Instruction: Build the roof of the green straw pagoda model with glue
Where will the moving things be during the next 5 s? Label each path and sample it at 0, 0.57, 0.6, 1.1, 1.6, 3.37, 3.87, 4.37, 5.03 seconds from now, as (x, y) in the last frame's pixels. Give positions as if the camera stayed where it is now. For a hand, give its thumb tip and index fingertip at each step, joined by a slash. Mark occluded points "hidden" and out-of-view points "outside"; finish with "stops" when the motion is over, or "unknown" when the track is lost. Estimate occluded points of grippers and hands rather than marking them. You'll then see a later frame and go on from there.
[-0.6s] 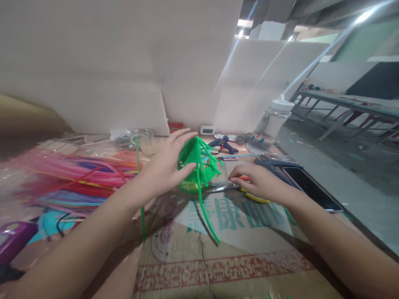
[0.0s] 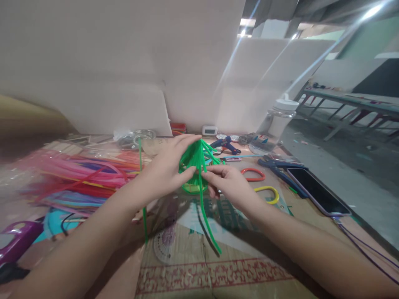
scissors with yellow and red handles: (246, 185) (246, 185) (246, 185) (246, 185) (246, 185) (244, 187) (248, 190) (268, 162) (271, 168)
left hand: (194, 166)/(204, 139) (195, 165)/(206, 140) (195, 165)/(206, 140) (197, 169)/(207, 141) (197, 166)/(207, 140) (176, 143)/(172, 149) (164, 144)/(169, 143) (166, 145)/(173, 141) unknown
right hand: (198, 173)/(201, 181) (196, 172)/(203, 182) (197, 173)/(204, 182) (215, 167)/(211, 172) (210, 178)/(201, 168) (258, 192)/(238, 179) (261, 196)/(243, 186) (267, 179)/(255, 161) (259, 176)/(248, 158)

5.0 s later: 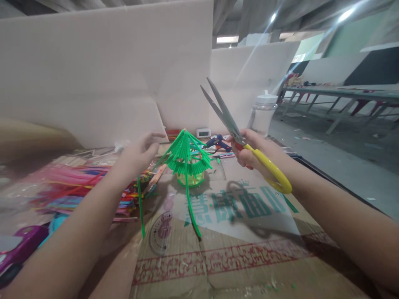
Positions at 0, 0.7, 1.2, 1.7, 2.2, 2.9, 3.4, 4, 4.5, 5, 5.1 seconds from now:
green pagoda model: (188, 158) (193, 154) (179, 145) (164, 133) (178, 146) (185, 146) (193, 152) (195, 153) (192, 153) (202, 165) (202, 165)
scissors with yellow and red handles: (242, 144) (236, 145) (236, 146) (236, 147) (236, 147) (233, 172) stops
long green pipe cleaner: (189, 201) (191, 197) (174, 183) (162, 172) (175, 195) (186, 194) (190, 202) (197, 204) (187, 202) (188, 217) (187, 210)

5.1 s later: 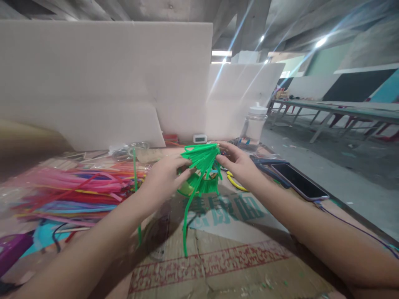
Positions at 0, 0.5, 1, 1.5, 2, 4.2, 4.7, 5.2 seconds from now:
green pagoda model: (201, 169) (200, 170) (200, 170) (197, 166) (179, 152) (175, 153) (166, 144) (165, 141)
scissors with yellow and red handles: (231, 176) (231, 176) (231, 176) (231, 176) (230, 170) (230, 170) (231, 154) (214, 179)
long green pipe cleaner: (186, 213) (190, 214) (187, 215) (175, 218) (160, 196) (164, 194) (157, 189) (158, 183)
left hand: (192, 168)/(192, 170) (196, 168)/(193, 173) (194, 170)/(194, 166) (187, 163)/(184, 171) (168, 150)/(167, 157) (167, 151)/(163, 158) (161, 146)/(159, 150) (160, 146)/(158, 146)
right hand: (215, 156)/(211, 144) (216, 156)/(211, 144) (216, 156)/(211, 144) (227, 143)/(220, 140) (232, 166)/(230, 166) (246, 184)/(231, 169) (232, 165)/(226, 151) (214, 189)/(214, 185)

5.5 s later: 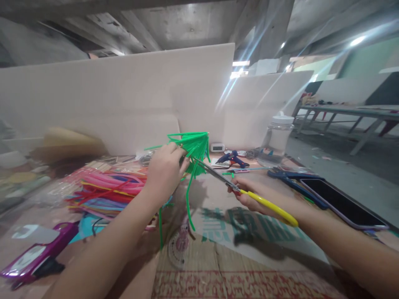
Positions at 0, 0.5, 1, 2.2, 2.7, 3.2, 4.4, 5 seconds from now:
green pagoda model: (193, 154) (198, 158) (201, 161) (199, 166) (211, 168) (208, 169) (207, 165) (207, 165)
scissors with yellow and red handles: (239, 190) (239, 189) (239, 189) (235, 197) (254, 195) (259, 187) stops
long green pipe cleaner: (188, 195) (190, 206) (188, 212) (224, 266) (224, 266) (224, 266) (218, 181) (234, 176)
left hand: (188, 158)/(185, 158) (193, 160)/(190, 162) (194, 161)/(192, 164) (192, 162)/(187, 170) (203, 171)/(199, 181) (202, 179)/(197, 182) (227, 178)/(220, 191) (217, 191)/(215, 200)
right hand: (234, 198)/(232, 195) (234, 195)/(231, 196) (236, 195)/(231, 197) (234, 211)/(228, 200) (259, 200)/(244, 189) unknown

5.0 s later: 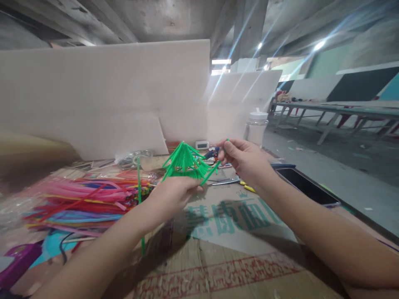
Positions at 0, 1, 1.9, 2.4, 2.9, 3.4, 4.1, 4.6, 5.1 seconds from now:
blue hot glue gun: (213, 154) (213, 154) (214, 154) (232, 129) (225, 142) (224, 147) (223, 147) stops
long green pipe cleaner: (211, 173) (206, 208) (224, 213) stops
left hand: (198, 188)/(197, 197) (184, 158)/(184, 160) (179, 150)/(183, 147) (182, 151)/(187, 147) stops
right hand: (222, 142)/(215, 147) (193, 179)/(195, 188) (215, 159)/(216, 155) (222, 139)/(221, 138) (214, 152)/(215, 153) (211, 156)/(218, 155) (209, 156)/(217, 156) (211, 156)/(217, 156) (213, 159)/(217, 159)

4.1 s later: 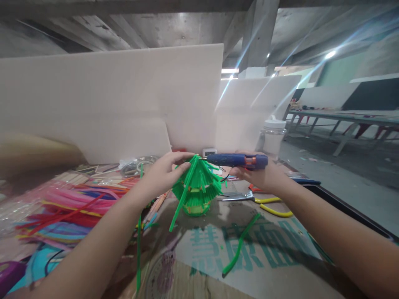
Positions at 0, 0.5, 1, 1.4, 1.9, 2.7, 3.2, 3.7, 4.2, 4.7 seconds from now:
blue hot glue gun: (238, 160) (237, 161) (236, 163) (236, 164) (236, 168) (238, 175) (238, 174) (239, 174) (238, 172) (238, 170)
right hand: (222, 170)/(231, 170) (224, 171)/(230, 170) (226, 174)/(230, 173) (225, 176)/(228, 173) (226, 182)/(227, 174) (233, 193)/(227, 183) (232, 192)/(226, 176) (231, 193)/(227, 177) (230, 190)/(221, 171) (230, 186)/(222, 172)

